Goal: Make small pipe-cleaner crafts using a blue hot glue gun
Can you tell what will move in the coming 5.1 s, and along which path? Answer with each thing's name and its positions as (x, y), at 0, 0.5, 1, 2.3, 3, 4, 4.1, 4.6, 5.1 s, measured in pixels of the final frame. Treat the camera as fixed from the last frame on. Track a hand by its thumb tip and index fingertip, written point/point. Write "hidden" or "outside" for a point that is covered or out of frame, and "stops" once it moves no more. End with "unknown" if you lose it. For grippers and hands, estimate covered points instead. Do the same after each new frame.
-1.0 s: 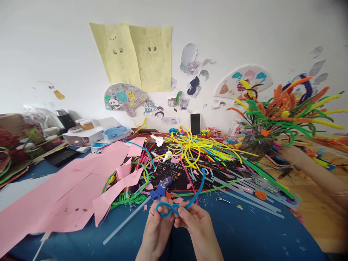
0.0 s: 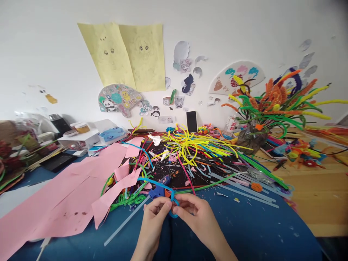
blue pipe cleaner with loop: (173, 197) (173, 198) (174, 197) (173, 192) (173, 195) (176, 197) (175, 197) (178, 192) (185, 190)
left hand: (172, 201)/(173, 208) (172, 202)/(173, 209) (174, 198)/(173, 208) (174, 194)/(175, 205) (172, 198)/(173, 206) (175, 198)/(174, 206) (174, 197)/(173, 205) (175, 198)/(176, 196) (179, 204)/(174, 195)
right hand: (174, 206)/(173, 197) (172, 204)/(175, 199) (174, 202)/(172, 200) (181, 184)/(180, 196) (181, 187)/(187, 200) (173, 194)/(173, 199) (173, 193)/(170, 198) (179, 190)/(176, 198) (185, 187)/(184, 199)

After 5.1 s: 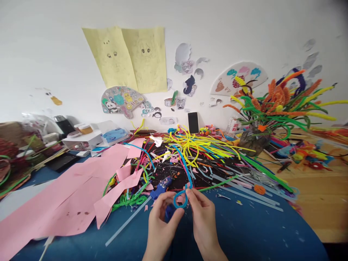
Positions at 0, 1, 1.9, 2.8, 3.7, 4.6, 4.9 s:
blue pipe cleaner with loop: (186, 191) (185, 197) (184, 215) (191, 244) (195, 230) (192, 227) (191, 226)
left hand: (180, 205)/(175, 196) (180, 201)/(182, 199) (180, 218)/(181, 220) (191, 237)/(188, 247) (190, 238)/(190, 243) (190, 230)/(190, 236) (190, 230)/(189, 235)
right hand: (186, 189)/(185, 200) (184, 199)/(181, 208) (182, 221)/(182, 232) (195, 247)/outside (200, 236)/(200, 251) (196, 232)/(197, 246) (195, 231)/(195, 244)

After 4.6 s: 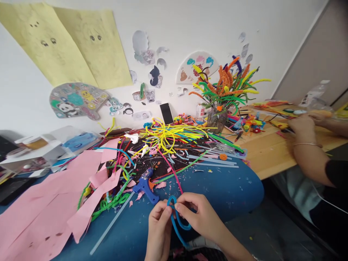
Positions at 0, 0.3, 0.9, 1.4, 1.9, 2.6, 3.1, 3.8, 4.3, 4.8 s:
left hand: (171, 205)/(172, 210) (171, 205)/(172, 210) (170, 204)/(172, 208) (168, 204)/(168, 206) (171, 205)/(172, 207) (171, 205)/(173, 209) (171, 209)/(173, 210) (172, 205)/(170, 208) (172, 205)/(172, 206) (168, 204)/(167, 202)
right hand: (176, 204)/(178, 216) (175, 204)/(176, 215) (173, 203)/(175, 213) (172, 207)/(175, 214) (172, 208)/(177, 213) (171, 207)/(175, 212) (171, 208)/(174, 213) (173, 206)/(175, 212) (173, 205)/(174, 210) (174, 211)/(172, 204)

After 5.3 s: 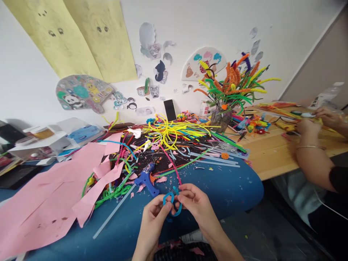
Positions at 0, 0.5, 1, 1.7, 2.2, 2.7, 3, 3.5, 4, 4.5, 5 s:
blue pipe cleaner with loop: (172, 197) (173, 201) (173, 200) (174, 197) (175, 197) (175, 198) (175, 198) (175, 197) (176, 202) (175, 200) (170, 205)
left hand: (171, 200)/(173, 203) (176, 204)/(172, 206) (178, 203)/(176, 209) (173, 195)/(172, 198) (174, 192)/(174, 201) (174, 196)/(174, 200) (175, 199)/(174, 200) (173, 199)/(172, 200) (176, 201)/(177, 206) (170, 203)/(171, 205) (171, 205)/(174, 206)
right hand: (177, 195)/(178, 190) (173, 206)/(169, 205) (174, 201)/(172, 206) (174, 197)/(173, 202) (173, 200)/(176, 209) (175, 197)/(175, 204) (175, 199)/(175, 204) (175, 199)/(175, 204) (176, 201)/(176, 209) (173, 201)/(173, 207) (173, 204)/(173, 206)

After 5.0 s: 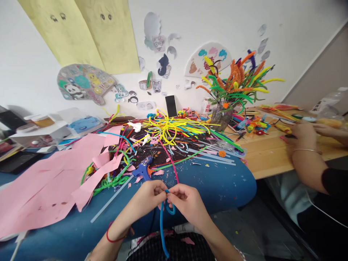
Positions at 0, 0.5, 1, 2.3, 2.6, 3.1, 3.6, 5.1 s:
blue pipe cleaner with loop: (165, 196) (167, 198) (167, 196) (165, 191) (169, 200) (170, 197) (171, 201) (169, 195)
left hand: (166, 196)/(169, 197) (168, 199)/(163, 201) (168, 195)/(167, 198) (166, 190)/(162, 193) (173, 202)/(170, 199) (170, 198)/(173, 202) (175, 203)/(176, 212) (170, 195)/(173, 212)
right hand: (168, 195)/(168, 197) (167, 200)/(170, 202) (168, 196)/(171, 199) (174, 192)/(172, 193) (173, 189)/(171, 190) (170, 195)/(171, 196) (172, 195)/(175, 201) (171, 197)/(171, 199)

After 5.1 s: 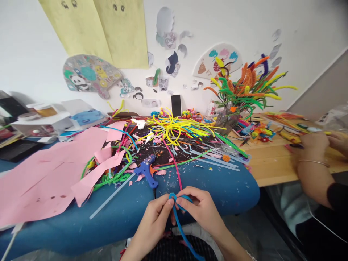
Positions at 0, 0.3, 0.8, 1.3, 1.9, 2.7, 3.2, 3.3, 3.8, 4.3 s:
left hand: (175, 197)/(176, 215) (178, 205)/(173, 223) (174, 200)/(171, 218) (172, 202)/(172, 217) (172, 201)/(173, 214) (171, 194)/(170, 204) (171, 193)/(170, 201) (171, 194)/(170, 199) (171, 195)/(169, 204) (172, 191)/(169, 203)
right hand: (175, 199)/(175, 201) (174, 204)/(180, 205) (175, 200)/(176, 202) (178, 210)/(176, 202) (180, 210)/(179, 212) (172, 200)/(174, 199) (170, 198)/(176, 203) (170, 198)/(175, 203) (171, 199)/(179, 206) (169, 199)/(174, 204)

